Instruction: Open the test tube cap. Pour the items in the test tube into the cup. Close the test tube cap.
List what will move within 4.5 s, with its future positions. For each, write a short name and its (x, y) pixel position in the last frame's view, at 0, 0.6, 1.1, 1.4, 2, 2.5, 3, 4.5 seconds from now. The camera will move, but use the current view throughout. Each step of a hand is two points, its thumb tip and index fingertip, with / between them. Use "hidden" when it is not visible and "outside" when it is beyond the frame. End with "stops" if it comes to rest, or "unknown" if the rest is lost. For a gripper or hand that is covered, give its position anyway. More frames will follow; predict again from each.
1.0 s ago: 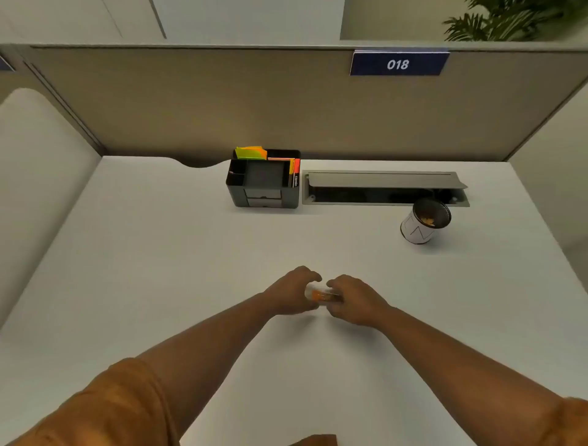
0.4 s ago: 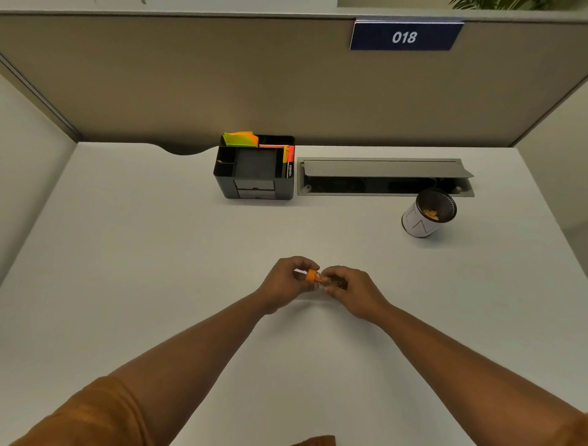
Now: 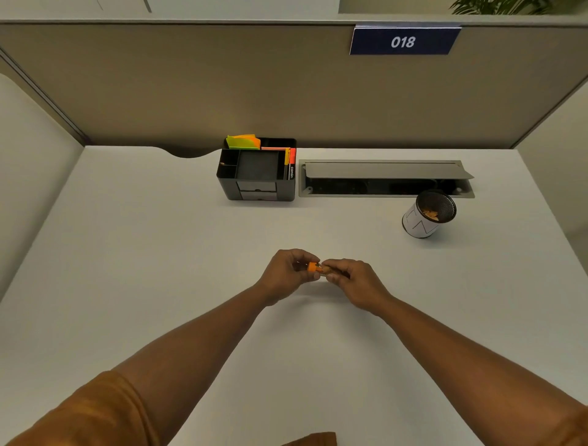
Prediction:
clear test tube: (326, 269) (329, 270) (328, 270) (339, 262) (441, 210) (452, 205) (449, 195) (426, 226)
orange test tube cap: (312, 267) (315, 266) (314, 265) (315, 253) (350, 250) (355, 242) (355, 242) (350, 238)
left hand: (317, 278)/(318, 264) (319, 276)/(319, 262) (319, 274)/(320, 260) (318, 259)/(319, 254) (356, 253)/(353, 254) (362, 243)/(357, 243) (362, 244)/(357, 243) (356, 243)/(353, 238)
right hand: (329, 276)/(322, 265) (331, 276)/(324, 265) (334, 280)/(329, 270) (341, 276)/(339, 264) (443, 213)/(445, 207) (442, 210)/(458, 199) (443, 200)/(453, 190) (429, 232)/(439, 224)

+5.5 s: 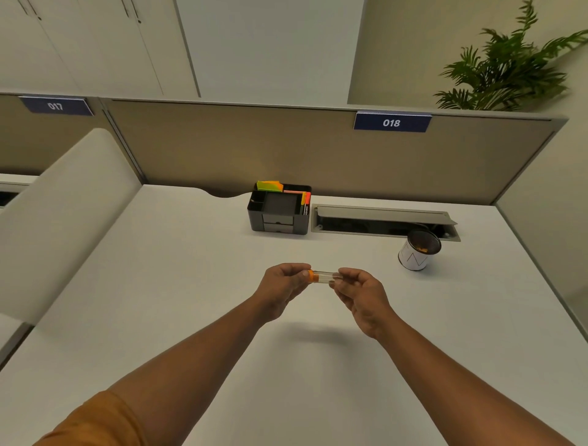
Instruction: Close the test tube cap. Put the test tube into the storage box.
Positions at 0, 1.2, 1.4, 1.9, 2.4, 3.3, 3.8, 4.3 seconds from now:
clear test tube: (328, 277) (331, 278) (330, 279) (332, 276) (332, 278) (288, 208) (280, 207) (280, 206)
orange test tube cap: (313, 276) (318, 276) (317, 276) (320, 274) (321, 276) (277, 206) (270, 205) (269, 205)
left hand: (308, 275)/(311, 269) (311, 276)/(314, 271) (310, 275)/(313, 271) (313, 272)/(316, 268) (314, 273)/(316, 270) (270, 270)/(279, 255) (268, 265)/(277, 255) (268, 262)/(277, 251)
right hand: (337, 285)/(338, 273) (342, 280)/(340, 277) (339, 287)/(339, 276) (340, 285)/(341, 273) (338, 286)/(340, 276) (296, 212)/(296, 207) (289, 210)/(286, 206) (292, 211)/(292, 201)

